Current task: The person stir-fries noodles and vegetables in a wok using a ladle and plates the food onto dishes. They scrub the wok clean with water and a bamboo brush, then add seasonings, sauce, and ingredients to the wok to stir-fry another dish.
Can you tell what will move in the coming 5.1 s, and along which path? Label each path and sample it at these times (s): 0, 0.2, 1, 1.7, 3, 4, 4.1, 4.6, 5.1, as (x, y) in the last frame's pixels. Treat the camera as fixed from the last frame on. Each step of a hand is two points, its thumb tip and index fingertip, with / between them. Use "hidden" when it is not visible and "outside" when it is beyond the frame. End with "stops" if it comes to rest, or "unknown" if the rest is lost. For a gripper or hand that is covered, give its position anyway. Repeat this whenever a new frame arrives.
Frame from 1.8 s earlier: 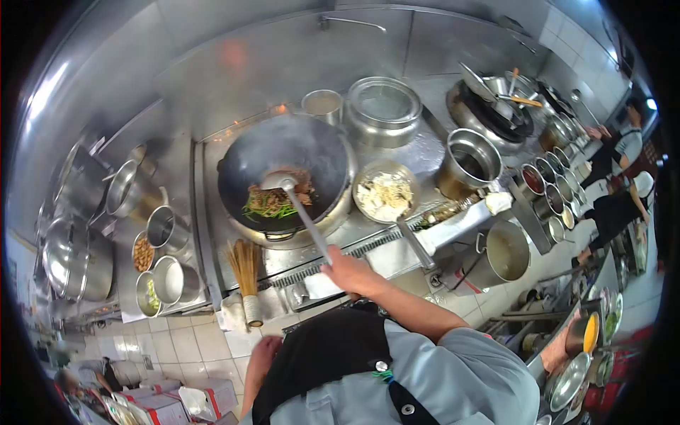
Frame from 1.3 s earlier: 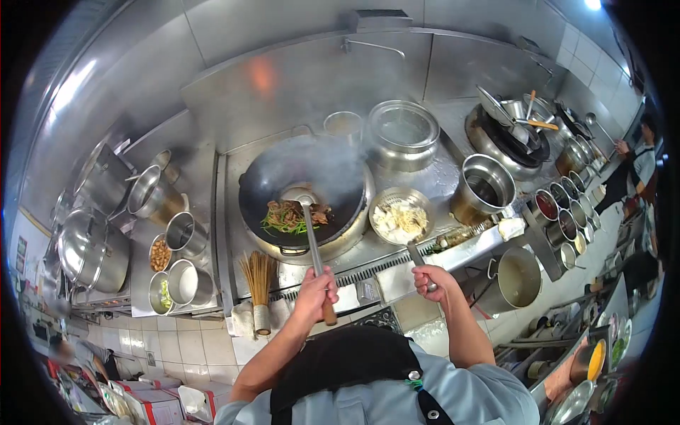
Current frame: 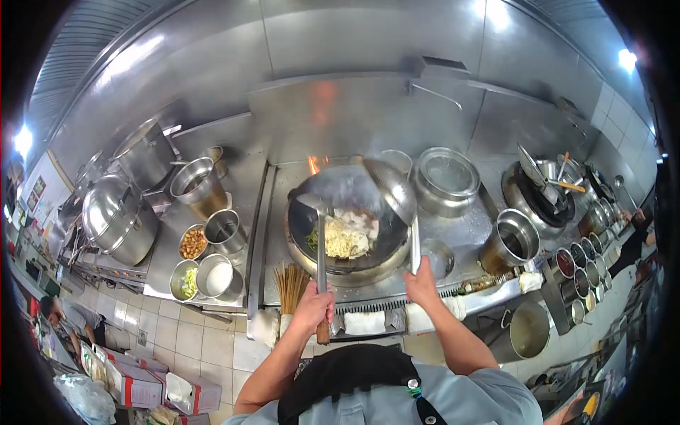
long metal ladle with wooden grip: (321, 250) (332, 246) (384, 259) (378, 248) (374, 281) (375, 290) (381, 295) (379, 244) (352, 241)
large black wok: (347, 216) (347, 216) (347, 216) (347, 216) (345, 230) (341, 229) (344, 223) stops
perforated metal strainer with handle: (391, 189) (381, 211) (435, 262) stops
crumpled white cloth: (265, 325) (265, 325) (265, 325) (246, 322) (338, 288) (331, 291) (338, 284) (321, 301) (266, 324)
left hand: (333, 295)/(329, 287) (344, 285)/(341, 278) (385, 285)/(388, 286) (234, 310)/(244, 305) (338, 272)/(340, 272) (333, 277)/(339, 275) (336, 269)/(340, 269) (309, 279)/(325, 286) (259, 309)/(262, 309)
right hand: (407, 273)/(416, 265) (411, 284)/(418, 277) (390, 285)/(394, 284) (390, 283)/(393, 274) (390, 314)/(391, 301) (396, 339)/(402, 319) (404, 339)/(407, 321) (387, 274)/(389, 277) (367, 272)/(368, 264)

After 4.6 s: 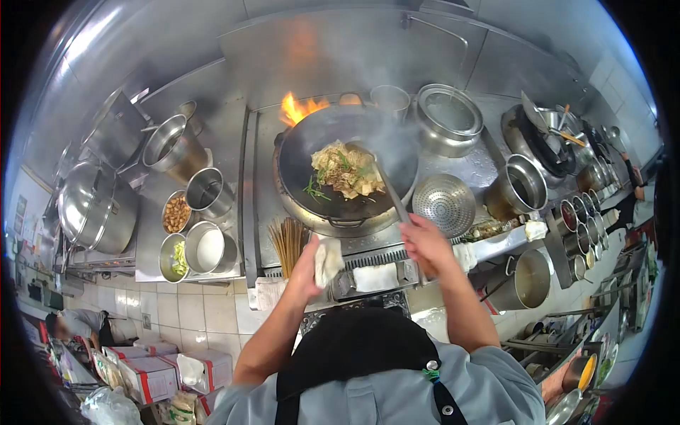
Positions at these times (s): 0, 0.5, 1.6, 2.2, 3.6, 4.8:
long metal ladle with wooden grip: (391, 191) (360, 189) (380, 190) (393, 232) (389, 238) (593, 237)
large black wok: (347, 164) (347, 164) (347, 164) (348, 180) (348, 166) (348, 158)
crumpled white cloth: (328, 260) (268, 293) (286, 265) (350, 252) (341, 242) (432, 278)
left hand: (311, 236)/(330, 242) (258, 276)/(262, 275) (275, 248)/(287, 246) (348, 228)/(355, 226) (340, 222)/(342, 222) (426, 249)/(439, 265)
right hand: (403, 225)/(405, 229) (382, 225)/(380, 215) (385, 225)/(389, 213) (420, 281)/(413, 263) (399, 292)/(401, 277) (582, 249)/(581, 250)

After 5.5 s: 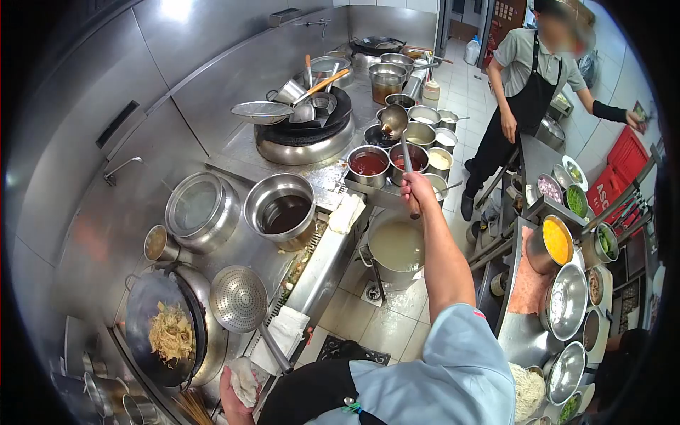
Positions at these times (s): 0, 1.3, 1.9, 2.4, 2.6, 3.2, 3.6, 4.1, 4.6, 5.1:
long metal ladle with wooden grip: (406, 154) (178, 334) (186, 385) (180, 389) (179, 374) (192, 349) (171, 350) (179, 365) (186, 396) (182, 388)
large black wok: (160, 327) (160, 327) (162, 357) (156, 364) (160, 358) (152, 348) (148, 349) (148, 349) (156, 368) (156, 363)
crumpled white cloth: (246, 380) (196, 413) (191, 401) (190, 407) (204, 403) (194, 389) (203, 411) (193, 390) (194, 400) (199, 399)
left hand: (222, 367)/(243, 365) (180, 408)/(187, 401) (181, 392)/(182, 390) (178, 400)/(179, 398) (193, 398)/(193, 393) (174, 379)/(184, 377) (187, 403)/(195, 398) (174, 379)/(183, 377) (183, 392)/(185, 390) (188, 393)/(190, 391)
right hand: (404, 175)/(405, 177) (205, 360)/(204, 354) (213, 406)/(205, 386) (210, 409)/(200, 389) (215, 393)/(203, 375) (226, 367)/(218, 352) (195, 363)/(194, 359) (208, 377)/(202, 364) (217, 416)/(217, 403) (212, 407)/(212, 394)

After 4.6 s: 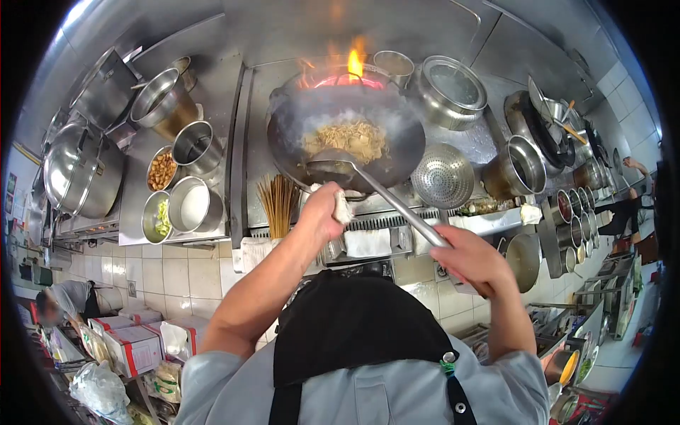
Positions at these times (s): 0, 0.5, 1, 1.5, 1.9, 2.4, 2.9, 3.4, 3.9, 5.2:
long metal ladle with wooden grip: (393, 202) (384, 188) (425, 172) (389, 176) (386, 177) (387, 210) (381, 178) (387, 189) (398, 210) (391, 207)
large black wok: (346, 139) (346, 136) (344, 123) (346, 144) (346, 144) (342, 120) (343, 150) (342, 137) (343, 129) (342, 121)
crumpled white cloth: (341, 206) (338, 208) (333, 190) (339, 237) (339, 233) (335, 188) (336, 251) (336, 232) (341, 195) (336, 190)
left hand: (341, 188)/(346, 188) (334, 192)/(340, 194) (331, 170)/(335, 173) (335, 219)/(341, 213) (336, 211)/(344, 211) (334, 172)/(337, 172) (334, 223)/(341, 213) (332, 215)/(337, 209) (342, 176)/(348, 175) (334, 175)/(338, 174)
right hand: (434, 255)/(427, 240) (410, 238)/(410, 225) (442, 224)/(443, 212) (412, 221)/(413, 200) (408, 227)/(410, 212) (405, 264)/(407, 239) (401, 231)/(405, 200) (402, 252)/(407, 226) (422, 263)/(422, 234) (407, 260)/(411, 232)

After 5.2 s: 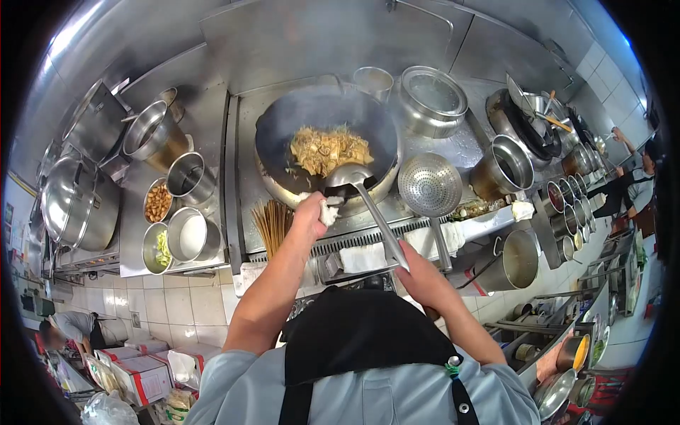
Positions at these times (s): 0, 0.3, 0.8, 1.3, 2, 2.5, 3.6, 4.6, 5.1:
long metal ladle with wooden grip: (380, 221) (366, 197) (364, 182) (377, 216) (390, 197) (410, 219) outside outside outside
large black wok: (327, 142) (328, 154) (326, 159) (325, 137) (326, 157) (354, 165) (453, 326) outside outside
crumpled white cloth: (327, 210) (328, 229) (330, 251) (322, 209) (318, 241) (310, 248) (342, 296) (360, 407) (365, 400)
left hand: (324, 195)/(327, 195) (324, 215)/(330, 212) (326, 228)/(332, 221) (322, 192)/(325, 192) (314, 229)/(319, 223) (320, 251)/(311, 235) (357, 292)/(354, 292) (377, 408)/(375, 406) (379, 400)/(379, 401)
right hand: (401, 271)/(402, 243) (390, 243)/(390, 221) (391, 232)/(382, 215) (395, 265)/(400, 242) (408, 254)/(403, 246) (418, 243)/(415, 251) outside outside outside

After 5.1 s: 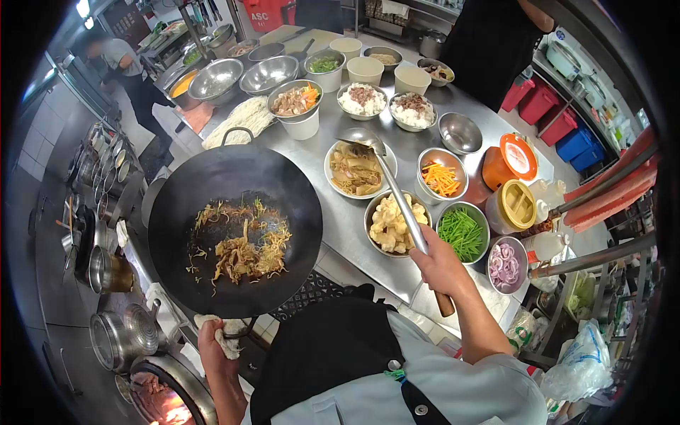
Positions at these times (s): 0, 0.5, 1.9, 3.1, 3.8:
long metal ladle with wooden grip: (399, 199) (382, 187) (232, 247) (373, 193) (404, 183)
large black wok: (235, 232) (229, 235) (196, 259) (265, 147) (294, 90)
crumpled white cloth: (224, 335) (223, 329) (212, 348) (238, 258) (240, 173)
left hand: (217, 323)/(218, 323) (212, 317)/(214, 319) (206, 340)/(201, 331) (235, 249)/(230, 230) (255, 175)/(243, 163)
right hand: (415, 253)/(416, 232) (391, 287)/(389, 254) (283, 279)/(277, 258) (401, 252)/(404, 230) (428, 238)/(430, 216)

